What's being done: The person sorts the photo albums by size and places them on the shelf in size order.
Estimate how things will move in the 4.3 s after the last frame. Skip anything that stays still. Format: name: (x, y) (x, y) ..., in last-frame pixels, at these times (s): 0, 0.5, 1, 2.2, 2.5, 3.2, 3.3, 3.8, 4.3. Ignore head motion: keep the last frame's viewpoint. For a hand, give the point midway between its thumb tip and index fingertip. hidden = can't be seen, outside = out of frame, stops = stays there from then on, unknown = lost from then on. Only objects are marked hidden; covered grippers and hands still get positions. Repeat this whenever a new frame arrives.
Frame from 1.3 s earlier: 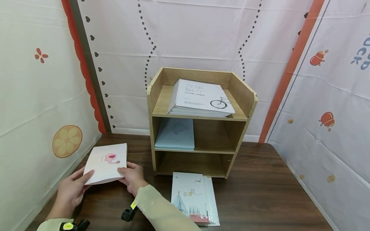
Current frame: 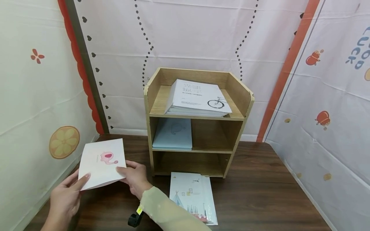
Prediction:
stack of pink elephant albums: (103, 163) (104, 165) (104, 166) (108, 169) (111, 169) (116, 173) (117, 174) (119, 175) (121, 178)
left hand: (83, 170) (83, 173) (82, 177) (86, 181) (90, 183) (93, 187) (94, 187) (96, 190) (96, 193)
right hand: (115, 165) (117, 167) (119, 167) (127, 170) (129, 172) (135, 177) (136, 177) (139, 180) (143, 182)

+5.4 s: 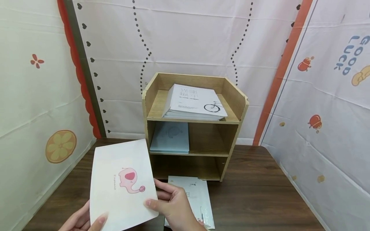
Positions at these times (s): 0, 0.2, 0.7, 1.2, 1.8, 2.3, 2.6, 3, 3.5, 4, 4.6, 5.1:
stack of pink elephant albums: (123, 185) (124, 185) (132, 185) (139, 184) (149, 182) (157, 180) (163, 179) (170, 178) (179, 174) (188, 170) (200, 168) (206, 166)
left hand: (97, 203) (98, 205) (105, 202) (111, 200) (123, 197) (132, 196) (139, 194) (148, 193) (157, 189) (167, 183) (180, 179) (187, 177)
right hand: (145, 191) (146, 191) (153, 191) (160, 191) (169, 190) (177, 190) (183, 189) (191, 189) (198, 185) (207, 183) (217, 181) (223, 179)

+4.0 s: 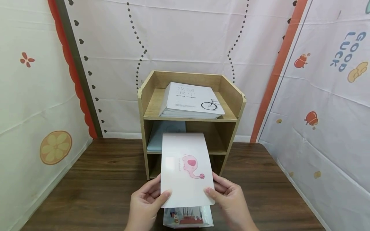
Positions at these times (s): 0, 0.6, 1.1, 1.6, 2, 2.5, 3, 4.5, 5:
stack of pink elephant albums: (186, 169) (198, 167) (204, 165) (209, 163) (210, 162) (211, 162) (211, 161) (210, 156) (210, 153)
left hand: (165, 183) (178, 179) (185, 177) (190, 174) (192, 172) (193, 172) (193, 170) (193, 163) (193, 161)
right hand: (205, 182) (216, 180) (222, 178) (227, 177) (228, 175) (228, 175) (228, 173) (228, 165) (226, 163)

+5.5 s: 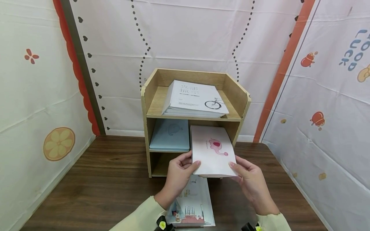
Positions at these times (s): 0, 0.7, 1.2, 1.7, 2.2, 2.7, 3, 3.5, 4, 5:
stack of pink elephant albums: (213, 151) (212, 149) (212, 148) (212, 146) (212, 146) stops
left hand: (195, 157) (195, 155) (195, 153) (194, 152) (194, 150) (193, 150) (192, 151) (194, 160) stops
right hand: (230, 159) (230, 156) (229, 154) (228, 154) (228, 152) (229, 152) (230, 152) (227, 157) stops

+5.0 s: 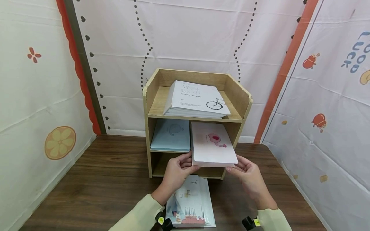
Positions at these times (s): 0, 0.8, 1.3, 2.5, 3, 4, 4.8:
stack of pink elephant albums: (213, 144) (213, 142) (213, 141) (212, 139) (211, 138) stops

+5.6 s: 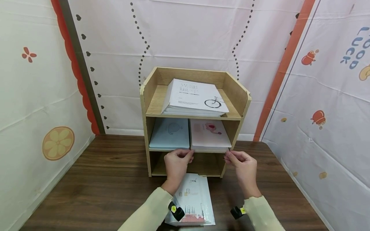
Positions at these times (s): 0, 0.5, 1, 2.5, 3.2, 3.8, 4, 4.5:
left hand: (191, 152) (191, 152) (192, 153) (176, 182) (164, 190) (165, 200) stops
right hand: (226, 153) (226, 152) (225, 153) (215, 178) (214, 192) (215, 196) stops

